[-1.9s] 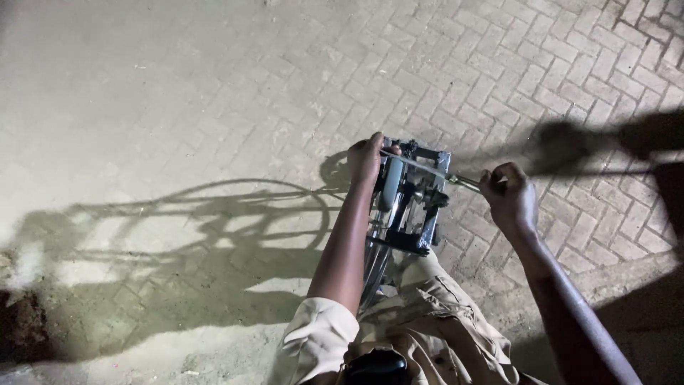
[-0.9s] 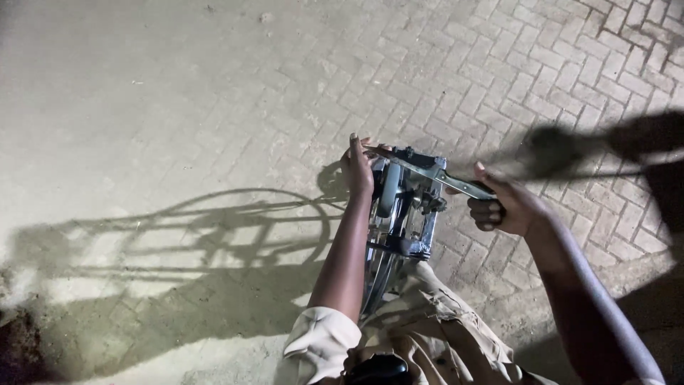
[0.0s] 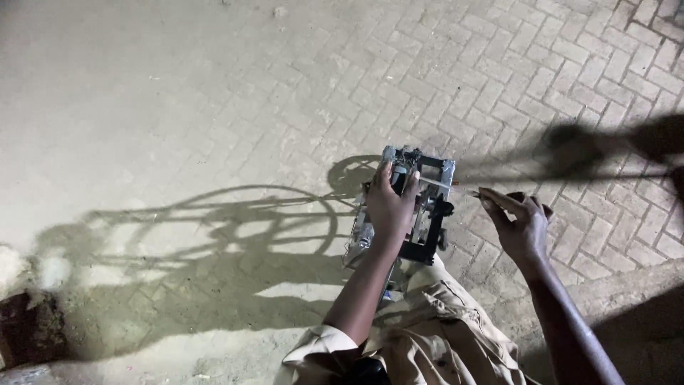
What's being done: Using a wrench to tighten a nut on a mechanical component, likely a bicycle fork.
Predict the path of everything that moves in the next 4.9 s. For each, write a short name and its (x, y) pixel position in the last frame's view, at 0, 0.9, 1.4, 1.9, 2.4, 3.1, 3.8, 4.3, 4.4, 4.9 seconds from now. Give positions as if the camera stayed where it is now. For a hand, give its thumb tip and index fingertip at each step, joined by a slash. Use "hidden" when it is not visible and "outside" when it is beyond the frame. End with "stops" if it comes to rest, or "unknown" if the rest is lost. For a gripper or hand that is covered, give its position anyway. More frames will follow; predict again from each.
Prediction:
steel knife with dark handle: (462, 189) (448, 180) (400, 170) (472, 191) (402, 170) (407, 170) (451, 179) (453, 182) (474, 188) (395, 169)
left hand: (416, 172)/(392, 159) (404, 169)/(380, 168) (350, 164)/(328, 163) (423, 175)/(389, 164) (353, 165)/(328, 166) (360, 162)/(338, 162) (400, 167)/(375, 166) (402, 167)/(377, 164) (423, 175)/(396, 168) (344, 165)/(323, 167)
right hand: (484, 204)/(484, 191) (471, 190)/(472, 179) (424, 179)/(425, 169) (494, 202)/(497, 192) (424, 180)/(427, 169) (428, 171)/(428, 167) (467, 189)/(470, 180) (472, 191)/(475, 180) (492, 199)/(496, 189) (416, 173)/(417, 166)

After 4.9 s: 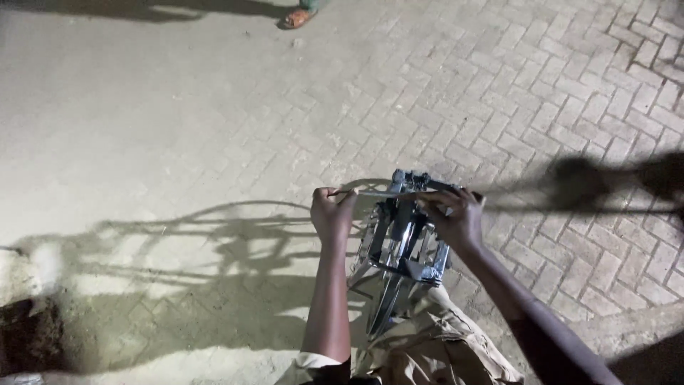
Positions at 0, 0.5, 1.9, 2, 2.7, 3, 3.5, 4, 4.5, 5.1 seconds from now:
steel knife with dark handle: (403, 196) (468, 203) (449, 198) (472, 211) (457, 213) (476, 220) (432, 201) (491, 208) (458, 218) (413, 215)
left hand: (355, 190)/(334, 192) (414, 192)/(382, 186) (405, 188)/(382, 187) (424, 195)/(399, 190) (410, 201)/(384, 197) (426, 203)/(391, 191) (382, 192)/(361, 191) (463, 238)/(453, 209) (442, 221)/(453, 208) (358, 188)/(361, 187)
right hand: (424, 201)/(425, 194) (483, 213)/(487, 207) (474, 210)/(477, 199) (477, 211)/(481, 199) (475, 223)/(479, 217) (495, 227)/(501, 222) (450, 212)/(454, 206) (504, 244)/(492, 236) (494, 224)/(492, 211) (487, 240)/(477, 234)

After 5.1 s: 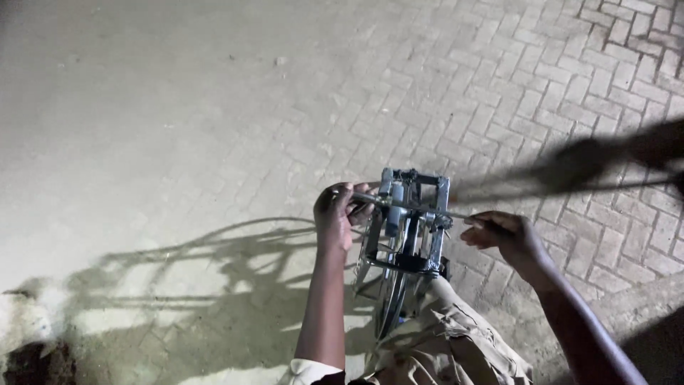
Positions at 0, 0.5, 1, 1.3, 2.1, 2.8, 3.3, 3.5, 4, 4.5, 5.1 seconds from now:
steel knife with dark handle: (404, 206) (398, 187) (392, 188) (395, 188) (381, 193) (377, 181) (375, 181) (382, 182) (389, 186) (378, 190) (366, 189)
left hand: (347, 186)/(350, 185) (327, 176)/(337, 174) (319, 177)/(335, 194) (322, 172)/(339, 190) (304, 183)/(321, 201) (290, 181)/(315, 182) (292, 179)/(312, 182) (307, 178)/(323, 191) (316, 176)/(331, 195) (299, 186)/(318, 204) (286, 189)/(304, 200)
right hand: (479, 223)/(469, 219) (467, 197)/(460, 191) (461, 199)/(458, 177) (468, 201)/(463, 180) (454, 200)/(444, 179) (457, 171)/(438, 174) (460, 170)/(441, 175) (453, 188)/(452, 170) (460, 195)/(454, 174) (448, 193)/(440, 171) (442, 182)/(432, 171)

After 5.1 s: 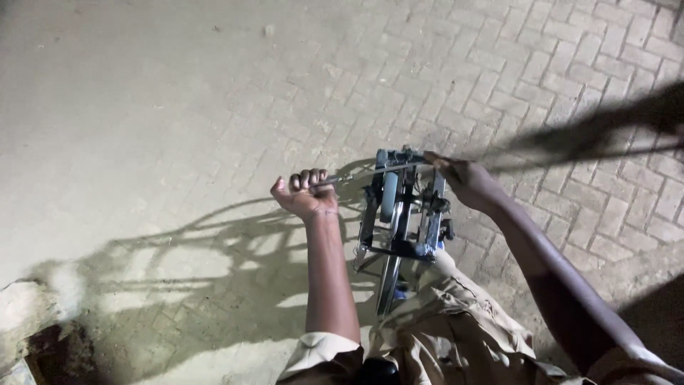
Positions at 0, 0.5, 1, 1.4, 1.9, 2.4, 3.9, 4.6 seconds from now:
steel knife with dark handle: (361, 174) (364, 164) (361, 174) (335, 185) (352, 177) (370, 181) (338, 178) (353, 173)
left hand: (277, 178)/(297, 189) (272, 174)/(303, 165) (285, 174)/(303, 192) (243, 192)/(268, 206) (271, 177)/(290, 195) (291, 177)/(309, 193) (245, 185)/(272, 182) (280, 171)/(296, 183)
right hand: (440, 165)/(429, 153) (458, 147)/(436, 152) (434, 171)/(427, 147) (416, 179)/(402, 160) (427, 181)/(412, 164) (444, 181)/(434, 165) (418, 172)/(409, 161) (430, 175)/(422, 158)

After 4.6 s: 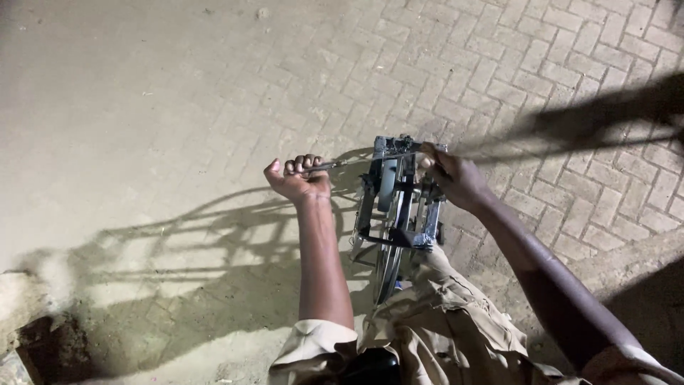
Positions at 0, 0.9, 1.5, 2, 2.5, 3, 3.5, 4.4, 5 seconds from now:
steel knife with dark handle: (351, 163) (347, 167) (332, 176) (349, 157) (341, 162) (319, 174) (303, 183) (465, 180) (417, 164)
left hand: (274, 161)/(291, 173) (259, 168)/(284, 185) (244, 174)/(267, 192) (256, 167)/(286, 163) (259, 166)/(279, 181) (223, 176)/(252, 189) (260, 156)/(278, 164) (414, 168)/(380, 159) (366, 159)/(341, 161)
right hand: (429, 165)/(421, 147) (425, 169)/(414, 146) (411, 173)/(394, 152) (441, 141)/(423, 146) (417, 160)/(411, 147) (400, 175)/(388, 152) (403, 177)/(390, 158) (482, 191)/(483, 175) (438, 171)/(437, 163)

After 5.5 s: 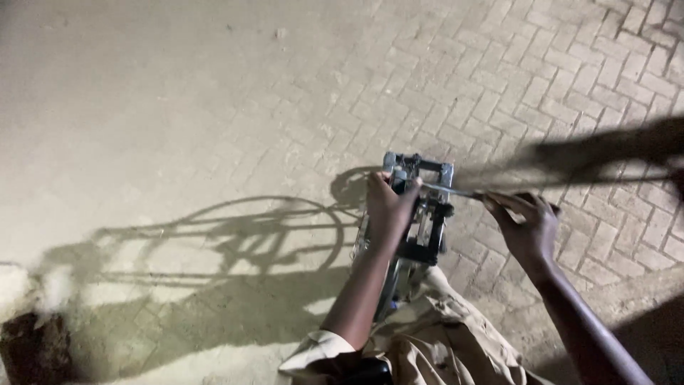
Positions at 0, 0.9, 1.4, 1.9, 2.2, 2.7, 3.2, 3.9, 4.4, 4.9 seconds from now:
steel knife with dark handle: (470, 195) (474, 203) (416, 183) (474, 199) (476, 202) (425, 182) (427, 182) (405, 178) (463, 188) (409, 180)
left hand: (417, 181)/(389, 177) (422, 189)/(384, 179) (367, 174)/(340, 175) (422, 184)/(388, 175) (423, 185)/(388, 175) (375, 175)/(349, 173) (338, 157)/(356, 157) (353, 173)/(338, 173) (414, 180)/(383, 173) (365, 173)/(339, 174)
right hand: (486, 205)/(490, 193) (488, 214)/(491, 205) (434, 191)/(436, 183) (491, 210)/(497, 205) (492, 210)/(498, 205) (440, 188)/(445, 184) (453, 186)/(457, 198) (426, 187)/(428, 174) (483, 200)/(486, 188) (427, 187)/(428, 178)

